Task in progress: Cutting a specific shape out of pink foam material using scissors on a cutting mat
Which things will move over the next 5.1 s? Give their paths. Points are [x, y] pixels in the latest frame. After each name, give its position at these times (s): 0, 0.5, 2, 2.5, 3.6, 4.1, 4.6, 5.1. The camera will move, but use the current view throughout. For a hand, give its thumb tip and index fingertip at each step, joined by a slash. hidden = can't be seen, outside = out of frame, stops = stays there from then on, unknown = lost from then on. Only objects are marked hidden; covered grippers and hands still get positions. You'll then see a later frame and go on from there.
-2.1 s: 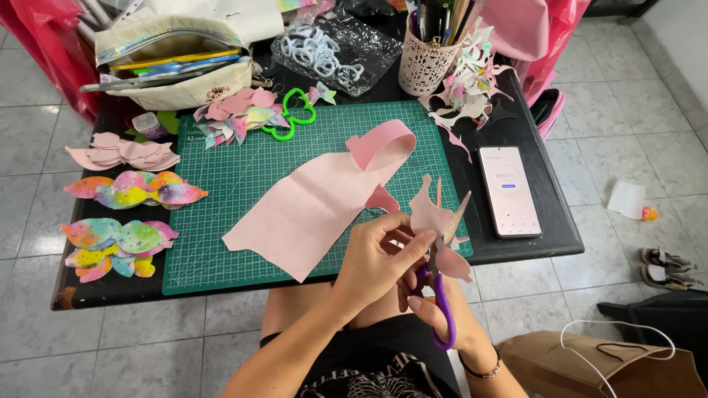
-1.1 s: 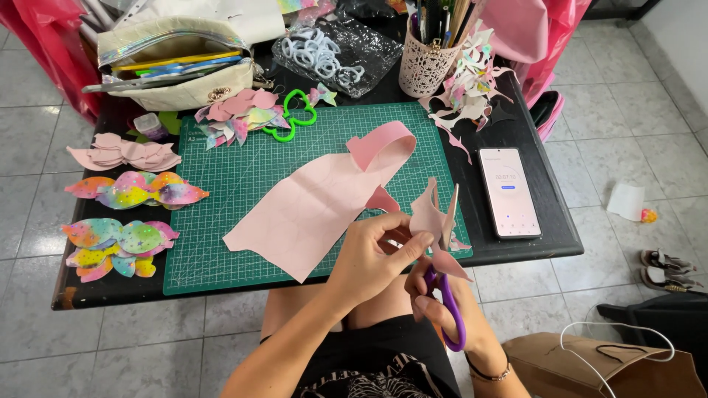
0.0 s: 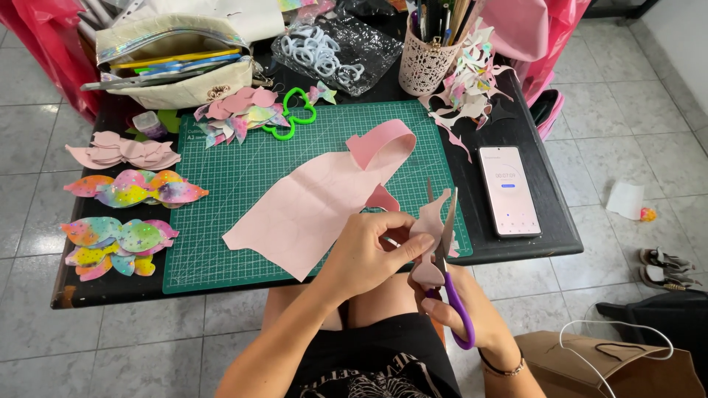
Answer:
purple-handled scissors: [445, 274] [443, 276] [452, 276] [453, 275] [437, 269] [458, 262] [451, 248] [452, 244]
small pink foam cutout: [428, 237] [424, 242] [416, 255] [418, 251] [416, 248] [406, 250] [406, 230] [402, 231]
left hand: [431, 238]/[411, 256] [428, 237]/[423, 248] [428, 245]/[419, 258] [428, 240]/[429, 244] [424, 229]/[424, 236] [420, 234]/[423, 228] [418, 220]/[419, 215] [417, 220]/[416, 212]
right hand: [422, 302]/[433, 302] [426, 306]/[436, 307] [437, 308]/[458, 304] [441, 308]/[461, 304] [416, 297]/[436, 295] [447, 296]/[469, 287] [438, 275]/[464, 273] [442, 274]/[463, 271]

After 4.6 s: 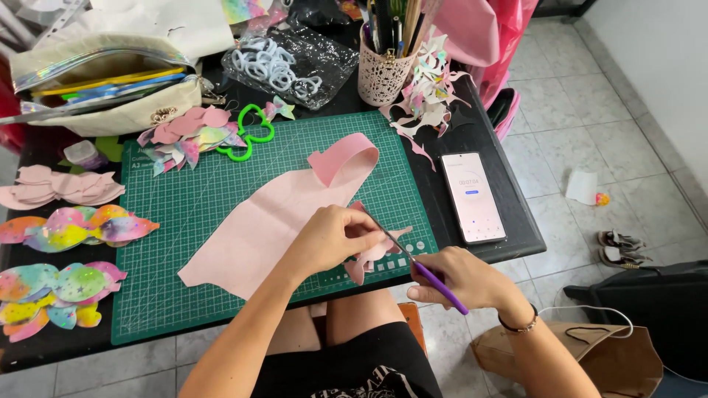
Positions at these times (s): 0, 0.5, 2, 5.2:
purple-handled scissors: [417, 265] [418, 261] [397, 132] [411, 260]
small pink foam cutout: [371, 251] [367, 253] [262, 359] hidden
irregular pink foam piece: [349, 207] [349, 207] [349, 207] [359, 250]
left hand: [382, 240]/[383, 234] [381, 240]/[380, 231] [264, 358]/[265, 347] [335, 393]/[301, 372]
right hand: [406, 295]/[433, 289] [409, 296]/[430, 287] [385, 135]/[389, 136] [370, 278]/[399, 274]

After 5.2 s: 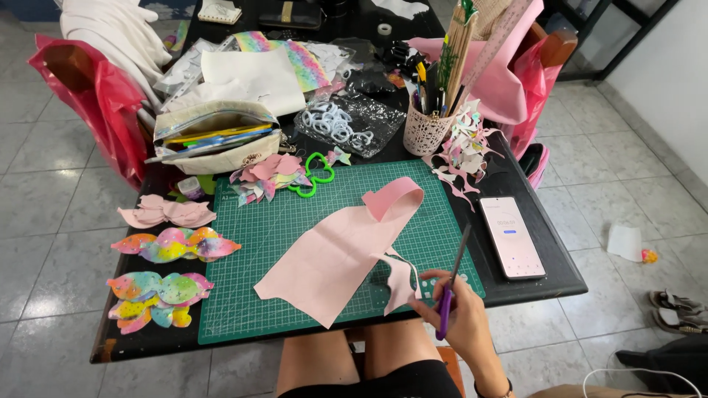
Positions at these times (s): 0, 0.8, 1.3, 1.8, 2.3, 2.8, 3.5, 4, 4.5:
purple-handled scissors: [450, 287] [430, 315] [443, 328] [485, 286] [437, 332] [437, 325] [439, 327] [446, 323] [444, 322]
irregular pink foam piece: [398, 282] [385, 290] [397, 301] [404, 274] [407, 266] [416, 267] stops
left hand: [386, 394]/[356, 374] [396, 314]/[381, 317] [404, 321]/[410, 330] [409, 284]/[405, 298] [414, 279]/[411, 289] [421, 286]/[391, 309] [427, 282]/[410, 284] [430, 287]/[401, 286] [426, 290]/[392, 300]
right hand: [412, 303]/[439, 300] [409, 326]/[421, 311] [426, 325]/[427, 323] [453, 298]/[464, 298] [434, 365]/[438, 362] [429, 356]/[438, 352] [429, 357]/[445, 356] [439, 351]/[429, 351] [437, 352]/[426, 351]

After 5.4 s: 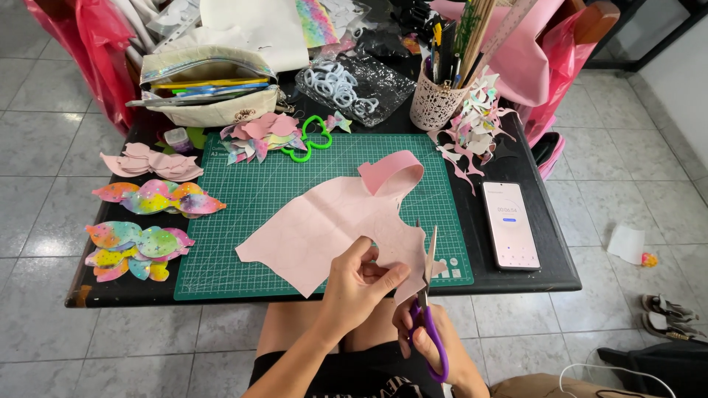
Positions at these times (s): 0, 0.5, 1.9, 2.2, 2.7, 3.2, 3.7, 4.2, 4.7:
purple-handled scissors: [425, 303] [424, 302] [428, 306] [428, 305] [432, 304] [441, 309] [444, 309] [443, 310] [430, 317]
irregular pink foam piece: [403, 247] [403, 247] [406, 255] [405, 256] [407, 260] [409, 264] [409, 266] [412, 268] [414, 273]
left hand: [406, 268]/[363, 270] [410, 267]/[371, 268] [410, 270]/[384, 257] [410, 271]/[391, 252] [410, 276]/[413, 222] [412, 281]/[412, 250] [413, 286]/[411, 257] [409, 274]/[412, 242] [416, 283]/[403, 241]
right hand: [415, 333]/[411, 331] [416, 334]/[406, 326] [425, 341]/[424, 336] [428, 341]/[434, 341] [437, 344]/[441, 336] [438, 345]/[449, 335] [440, 351]/[459, 337] [438, 347]/[454, 340] [406, 343]/[422, 352]

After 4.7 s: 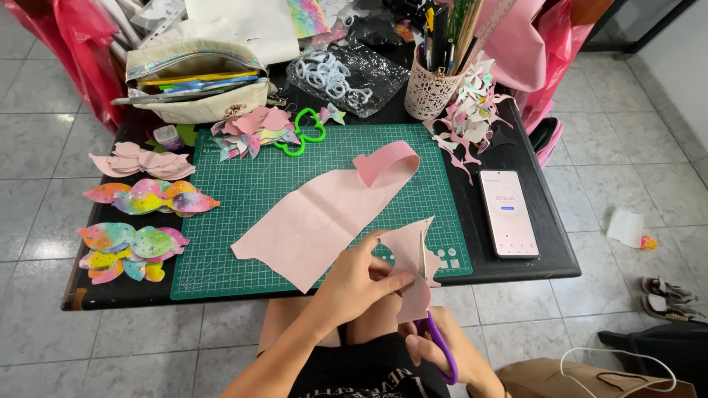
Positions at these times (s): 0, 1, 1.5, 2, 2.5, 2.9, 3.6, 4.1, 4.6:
irregular pink foam piece: [410, 266] [410, 269] [414, 272] [415, 275] [417, 277] [418, 280] [416, 277] stops
left hand: [412, 277]/[398, 233] [413, 277]/[401, 290] [411, 259]/[378, 277] [414, 264]/[374, 281] [418, 272]/[386, 290] [415, 273]/[398, 285] [413, 269]/[377, 290] [415, 273]/[372, 287] [421, 261]/[393, 283]
right hand: [404, 336]/[421, 345] [401, 336]/[417, 352] [403, 340]/[417, 344] [406, 338]/[406, 337] [402, 339]/[408, 333] [404, 341]/[408, 332] [402, 334]/[412, 336] [407, 333]/[408, 332] [408, 328]/[409, 352]

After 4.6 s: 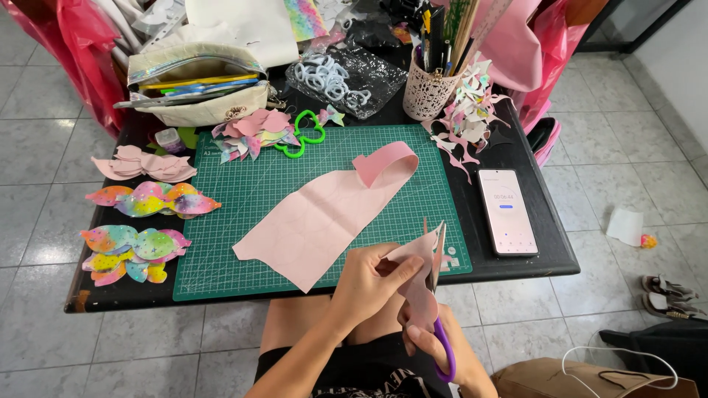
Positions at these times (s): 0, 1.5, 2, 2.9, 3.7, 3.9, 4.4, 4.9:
purple-handled scissors: [433, 304] [433, 299] [435, 301] [441, 302] [430, 288] [431, 284] [437, 267] [442, 269]
irregular pink foam piece: [418, 272] [415, 269] [412, 276] [407, 277] [416, 276] [417, 270] [406, 243] [397, 244]
left hand: [421, 260]/[393, 282] [421, 265]/[426, 261] [419, 270]/[419, 278] [417, 270]/[416, 283] [423, 256]/[422, 268] [424, 250]/[425, 261] [414, 232]/[411, 243] [410, 233]/[397, 253]
right hand: [409, 326]/[411, 351] [416, 331]/[426, 328] [417, 336]/[437, 328] [425, 329]/[443, 327] [406, 312]/[415, 330] [404, 303]/[415, 318] [421, 293]/[439, 294] [429, 296]/[446, 297]

